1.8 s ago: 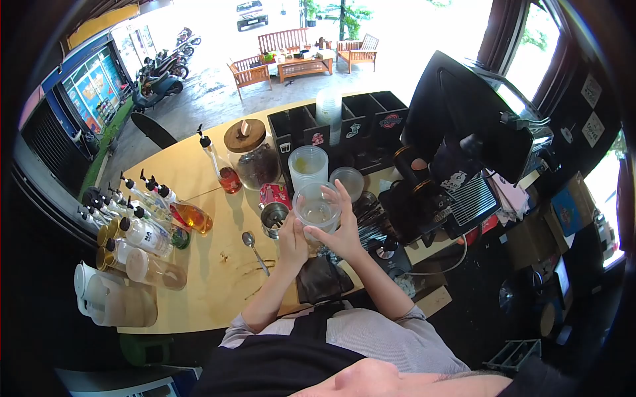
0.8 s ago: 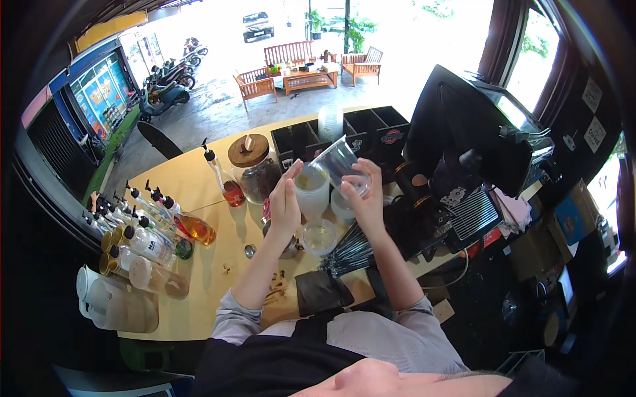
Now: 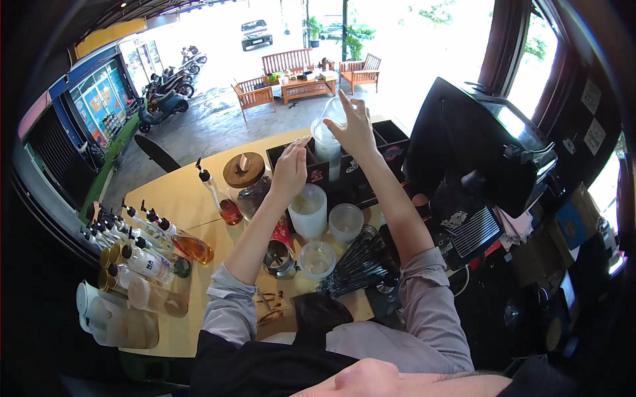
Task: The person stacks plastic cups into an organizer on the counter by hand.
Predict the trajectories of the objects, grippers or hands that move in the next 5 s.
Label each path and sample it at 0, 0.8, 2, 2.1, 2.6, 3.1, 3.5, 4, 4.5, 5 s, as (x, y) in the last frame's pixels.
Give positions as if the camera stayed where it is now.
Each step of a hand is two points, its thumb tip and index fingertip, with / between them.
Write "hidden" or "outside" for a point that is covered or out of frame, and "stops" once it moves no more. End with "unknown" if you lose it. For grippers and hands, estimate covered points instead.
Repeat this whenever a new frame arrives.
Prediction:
clear plastic cup: (331, 119) (328, 133) stops
left hand: (302, 148)/(308, 137) (318, 138)/(322, 121) (307, 180)/(309, 161) (308, 198)/(310, 176) (308, 259)/(311, 238) (303, 268)/(302, 248) (298, 271)/(296, 252) (298, 271)/(297, 254) (299, 271)/(296, 254) (293, 262)/(297, 244)
right hand: (323, 123)/(342, 91) (320, 142)/(331, 113) (325, 190)/(336, 158) (322, 206)/(333, 174) (322, 260)/(326, 238) (311, 278)/(333, 245) (309, 280)/(332, 248) (309, 280)/(334, 248) (307, 276)/(335, 246) (310, 275)/(340, 235)

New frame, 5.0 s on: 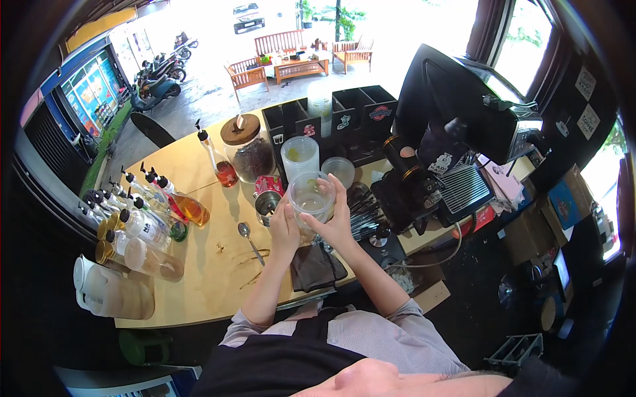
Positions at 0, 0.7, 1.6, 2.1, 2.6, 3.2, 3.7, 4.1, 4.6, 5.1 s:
clear plastic cup: (312, 198) (320, 189) (345, 81) (320, 84) (319, 92) stops
left hand: (287, 203)/(291, 189) (293, 194)/(304, 178) (299, 105)/(303, 95) (312, 86)/(313, 71) (313, 96)/(316, 83) (305, 106)/(304, 90) (301, 166)/(298, 146) (290, 200)/(288, 183) (295, 217)/(293, 199) (297, 224)/(290, 203)
right hand: (303, 215)/(332, 175) (315, 218)/(327, 182) (332, 87)/(357, 65) (313, 93)/(322, 69) (312, 102)/(322, 78) (318, 113)/(331, 82) (309, 169)/(312, 139) (317, 201)/(319, 177) (304, 229)/(325, 195) (305, 228)/(325, 198)

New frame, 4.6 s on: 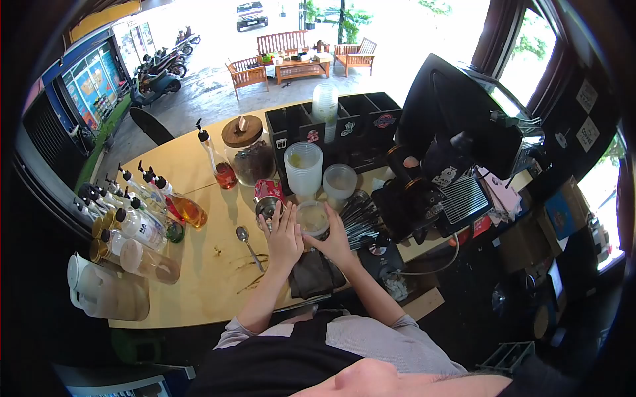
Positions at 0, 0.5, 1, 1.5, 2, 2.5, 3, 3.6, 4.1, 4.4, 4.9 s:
clear plastic cup: (312, 218) (314, 218) (317, 216) (315, 214) (312, 213) (317, 200) (321, 187) (347, 94) (329, 84) (325, 94) (325, 97)
left hand: (297, 224)/(295, 206) (297, 231)/(291, 209) (305, 238)/(299, 217) (301, 233)/(294, 213) unknown
right hand: (305, 236)/(326, 202) (305, 235)/(326, 205) (308, 233)/(332, 202) (308, 231)/(331, 201) (305, 228)/(327, 203) (309, 215)/(331, 186) (319, 206)/(341, 176) (339, 101)/(372, 79) (318, 87)/(338, 59) (317, 102)/(330, 77) (315, 104)/(331, 80)

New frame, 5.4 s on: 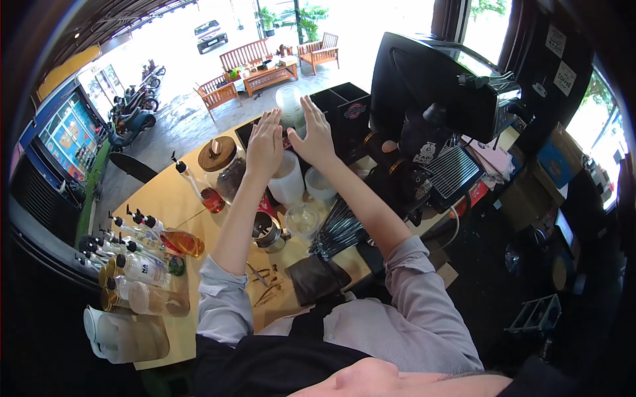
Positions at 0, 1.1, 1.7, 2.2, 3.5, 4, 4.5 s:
clear plastic cup: (302, 219) (302, 219) (304, 219) (308, 214) (307, 208) (308, 209) (303, 192)
left hand: (279, 126)/(279, 108) (292, 223)/(287, 202) (294, 227)/(286, 208) (287, 220)/(279, 204) (291, 220)/(294, 207) (285, 220)/(287, 205) (286, 205)/(284, 185)
right hand: (290, 131)/(305, 97) (296, 229)/(306, 196) (300, 238)/(312, 201) (304, 233)/(312, 193) (309, 224)/(317, 187) (310, 225)/(322, 183) (304, 214)/(322, 171)

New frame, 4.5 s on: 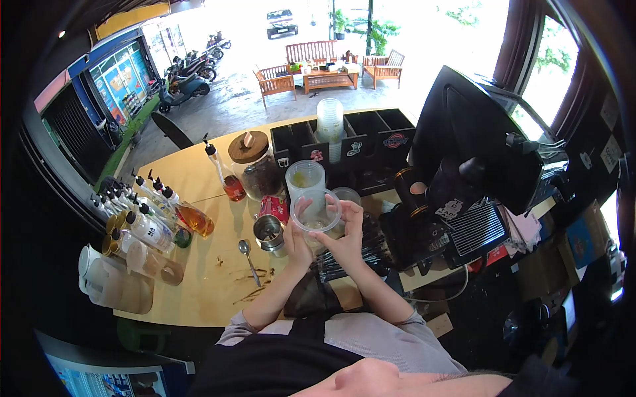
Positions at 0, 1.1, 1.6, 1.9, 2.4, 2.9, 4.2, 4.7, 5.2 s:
clear plastic cup: (315, 213) (347, 102) (330, 103) (332, 110) stops
left hand: (295, 221)/(301, 199) (298, 123)/(308, 113) (311, 110)/(315, 98) (321, 111)/(326, 98) (320, 113)/(326, 100) (301, 170)/(307, 149) (296, 250)/(298, 231) (286, 253)/(288, 227) (288, 229)/(292, 207)
right hand: (310, 235)/(341, 197) (339, 104)/(369, 77) (320, 106)/(340, 81) (321, 120)/(339, 92) (320, 120)/(337, 93) (312, 171)/(340, 128) (309, 256)/(329, 229) (310, 254)/(333, 227) (306, 255)/(329, 222)

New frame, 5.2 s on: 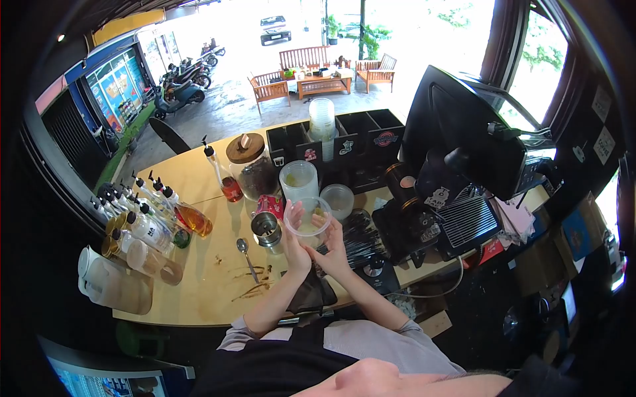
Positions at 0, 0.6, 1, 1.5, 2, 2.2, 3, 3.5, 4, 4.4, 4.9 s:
clear plastic cup: (308, 220) (338, 150) (340, 111) (326, 93) (320, 107) stops
tall stack of translucent plastic cups: (299, 183) (299, 183) (299, 183) (299, 183) (299, 183) (299, 183) (299, 183) (299, 183) (298, 187) (299, 187) (301, 206)
left hand: (284, 221)/(287, 202) (280, 160)/(295, 146) (287, 129)/(298, 118) (297, 123)/(305, 113) (307, 119)/(310, 105) (313, 114)/(313, 97) (299, 118)/(303, 106) (274, 173)/(280, 162) (276, 182)/(279, 169) (277, 185)/(283, 174) (276, 206)/(283, 192)
right hand: (302, 247)/(324, 215) (338, 163)/(362, 140) (330, 121)/(359, 96) (318, 90)/(354, 62) (311, 109)/(329, 85) (315, 116)/(328, 93) (321, 123)/(346, 97) (296, 185)/(318, 153) (288, 197)/(316, 161) (289, 197)/(316, 165) (293, 219)/(317, 182)

